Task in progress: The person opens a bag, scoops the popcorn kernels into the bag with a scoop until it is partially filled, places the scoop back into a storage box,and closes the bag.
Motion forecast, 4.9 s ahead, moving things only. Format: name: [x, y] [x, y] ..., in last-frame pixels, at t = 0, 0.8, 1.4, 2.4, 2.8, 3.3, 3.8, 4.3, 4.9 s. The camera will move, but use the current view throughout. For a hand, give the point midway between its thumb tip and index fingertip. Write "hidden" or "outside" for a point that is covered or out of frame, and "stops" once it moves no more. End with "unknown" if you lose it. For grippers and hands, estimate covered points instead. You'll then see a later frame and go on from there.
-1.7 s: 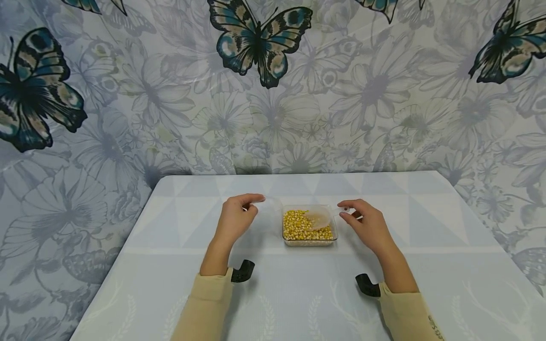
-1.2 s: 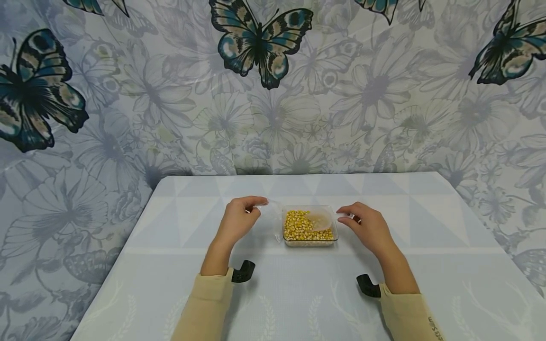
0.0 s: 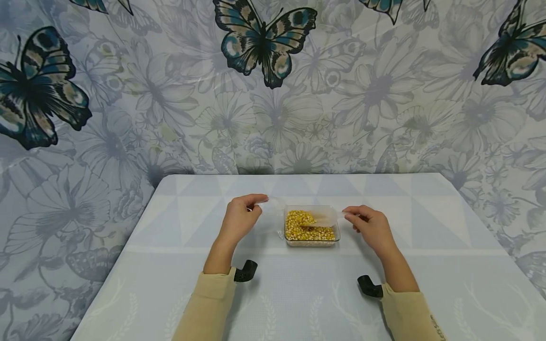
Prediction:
translucent plastic scoop: [323, 219] [322, 217] [326, 211] [328, 204] [326, 203] [321, 203] [317, 205] [315, 206] [313, 208]
left hand: [262, 203] [263, 203] [265, 204] [268, 205] [269, 205] [269, 206] [271, 206] [274, 207] [276, 208]
right hand: [346, 214] [347, 214] [352, 209] [356, 203] [355, 202] [351, 203] [346, 204] [343, 205] [339, 207]

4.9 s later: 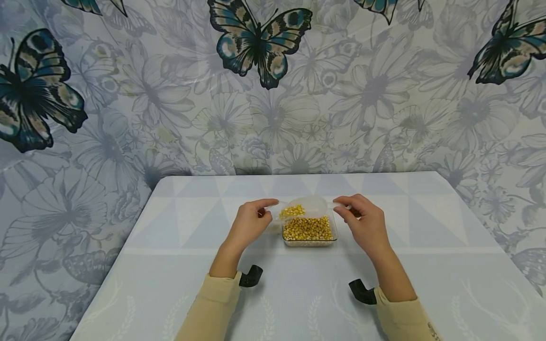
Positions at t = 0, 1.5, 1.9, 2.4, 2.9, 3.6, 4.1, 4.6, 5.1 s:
translucent plastic scoop: [310, 207] [308, 209] [309, 208] [314, 206] [321, 203] [325, 208] [325, 210] [323, 213] [322, 213]
right hand: [336, 207] [332, 206] [334, 205] [340, 204] [350, 201] [351, 205] [351, 207] stops

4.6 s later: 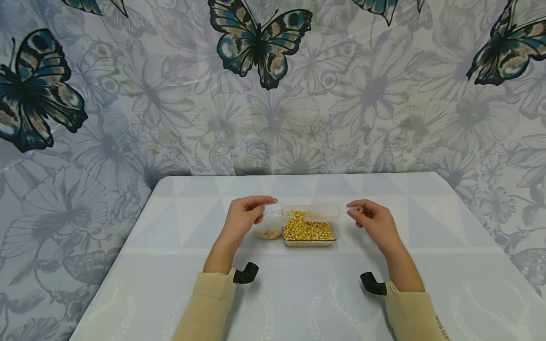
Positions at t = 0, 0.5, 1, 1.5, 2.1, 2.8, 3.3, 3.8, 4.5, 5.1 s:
translucent plastic scoop: [323, 213] [321, 214] [318, 217] [315, 218] [313, 219] [315, 219] [315, 220] [315, 218] [316, 215] [318, 210]
right hand: [348, 209] [347, 209] [341, 213] [336, 216] [334, 218] [336, 217] [337, 217] [337, 216] [341, 214] [344, 210]

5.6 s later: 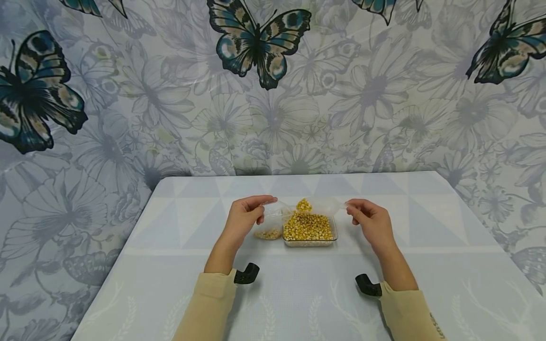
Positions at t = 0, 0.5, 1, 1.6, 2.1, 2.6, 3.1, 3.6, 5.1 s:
translucent plastic scoop: [321, 206] [321, 202] [318, 202] [312, 205] [309, 207] [308, 207] [309, 207] [309, 206] [317, 203]
right hand: [348, 206] [350, 203] [348, 201] [340, 204] [337, 205] [334, 206] [336, 205] [336, 205] [345, 202]

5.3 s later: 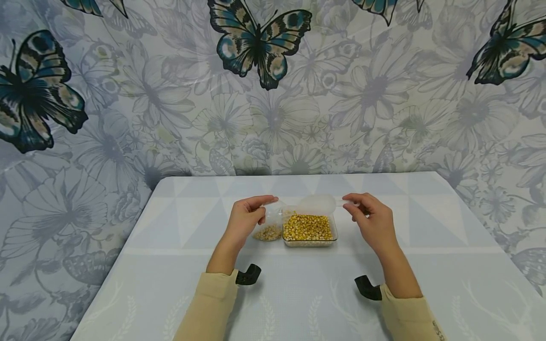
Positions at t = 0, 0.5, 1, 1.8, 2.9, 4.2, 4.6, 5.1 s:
translucent plastic scoop: [318, 205] [325, 209] [325, 214] [322, 219] [318, 223] stops
right hand: [346, 203] [352, 204] [350, 208] [343, 215] [338, 222] [334, 221] [337, 219] [338, 219]

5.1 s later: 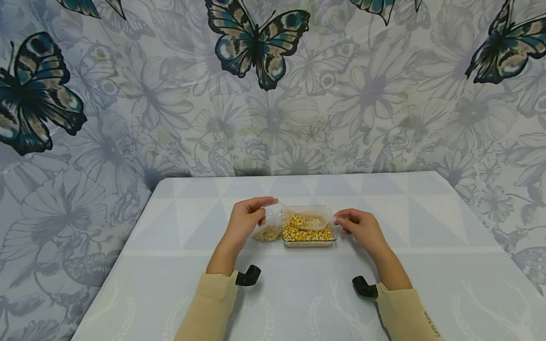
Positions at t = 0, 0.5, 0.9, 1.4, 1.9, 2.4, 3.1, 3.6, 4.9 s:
translucent plastic scoop: [313, 223] [313, 222] [314, 221] [314, 220] [316, 218] [319, 216] [321, 212] [321, 210] [317, 205]
right hand: [337, 219] [338, 219] [339, 218] [340, 217] [343, 215] [346, 212] [347, 210] [348, 208] [346, 204]

